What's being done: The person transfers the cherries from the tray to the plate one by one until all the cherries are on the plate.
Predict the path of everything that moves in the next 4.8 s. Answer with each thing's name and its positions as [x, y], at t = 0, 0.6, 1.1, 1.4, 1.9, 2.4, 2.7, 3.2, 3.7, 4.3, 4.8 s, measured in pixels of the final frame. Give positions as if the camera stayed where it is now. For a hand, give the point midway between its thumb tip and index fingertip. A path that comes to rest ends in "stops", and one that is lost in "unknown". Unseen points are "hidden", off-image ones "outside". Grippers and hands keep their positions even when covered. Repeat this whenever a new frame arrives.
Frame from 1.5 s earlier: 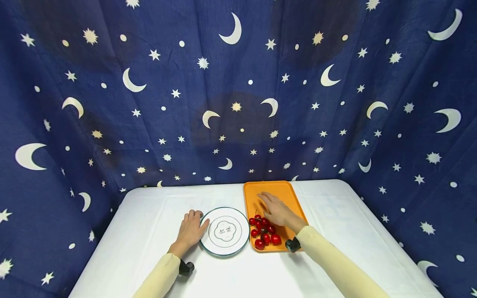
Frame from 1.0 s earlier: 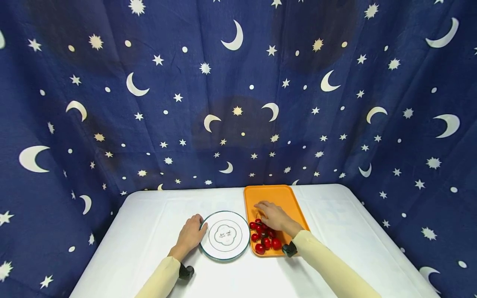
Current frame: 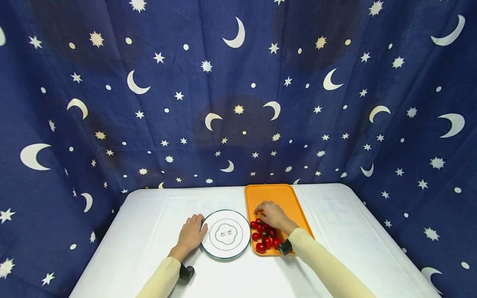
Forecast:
small red cherry: [259, 221] [259, 221] [260, 222] [258, 221] [255, 217] [247, 212] [243, 212] [239, 220] [237, 220] [227, 222] [227, 222]
right hand: [265, 217] [268, 216] [268, 217] [269, 217] [270, 213] [262, 208] [258, 209] [253, 214] [253, 214] [260, 213] [258, 221]

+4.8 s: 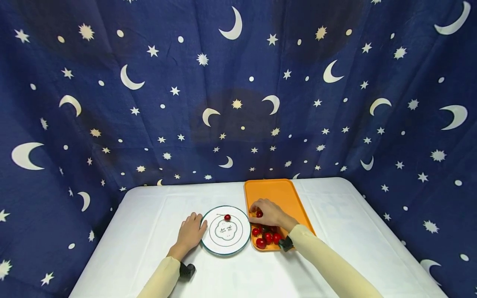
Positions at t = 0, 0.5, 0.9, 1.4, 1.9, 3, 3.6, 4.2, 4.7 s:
pair of red cherries: [259, 214] [257, 213] [257, 212] [257, 212] [257, 211] [245, 209] [236, 217] [234, 221] [235, 222]
right hand: [258, 217] [260, 217] [260, 217] [259, 214] [258, 210] [243, 209] [234, 219] [234, 225] [235, 226]

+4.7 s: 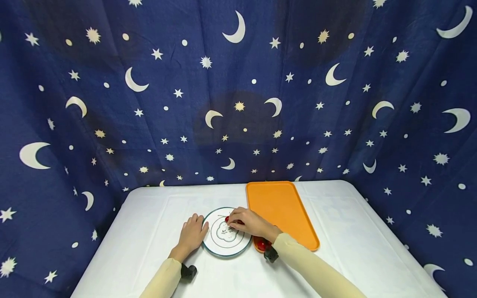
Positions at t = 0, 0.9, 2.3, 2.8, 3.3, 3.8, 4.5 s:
small red cherry: [261, 225] [261, 225] [259, 221] [261, 219] [259, 214] [253, 210] [241, 219]
right hand: [236, 227] [255, 215] [262, 224] [263, 223] [261, 219] [255, 214] [246, 218]

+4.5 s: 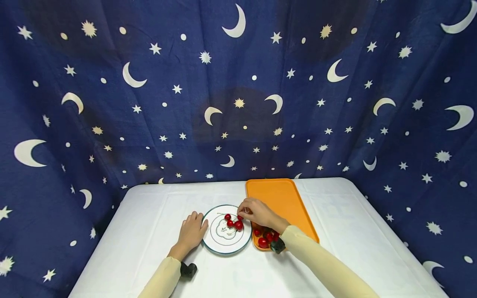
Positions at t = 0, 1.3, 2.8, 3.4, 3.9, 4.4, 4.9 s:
small red cherry: [258, 233] [258, 233] [256, 229] [256, 227] [257, 215] [255, 211] [251, 210]
right hand: [246, 216] [260, 220] [265, 228] [263, 229] [263, 217] [260, 215] [255, 213]

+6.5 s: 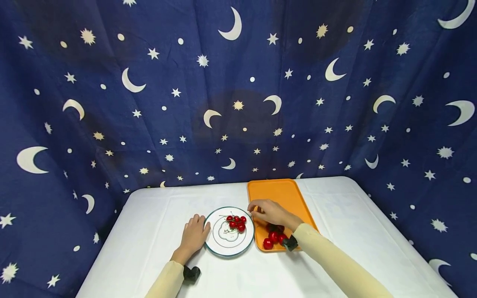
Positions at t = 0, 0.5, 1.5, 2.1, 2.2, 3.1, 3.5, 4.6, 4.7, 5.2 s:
large dark red cherry: hidden hidden [265, 220] [264, 221] [264, 222] [264, 221] [264, 218] [244, 211] [243, 212] [239, 214]
right hand: [258, 214] [267, 223] [269, 225] [269, 225] [270, 226] [271, 225] [267, 218] [255, 207] stops

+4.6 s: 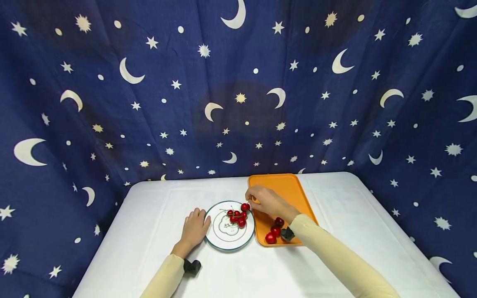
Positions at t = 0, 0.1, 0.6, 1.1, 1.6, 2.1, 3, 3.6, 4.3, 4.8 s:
large red cherry: [279, 222] [279, 222] [279, 222] [279, 222] [279, 222] [279, 222] [277, 215] [269, 213] [253, 210] [247, 213]
right hand: [256, 203] [255, 204] [255, 207] [259, 206] [274, 208] [279, 216] [280, 222] [271, 219] [257, 213] [252, 217]

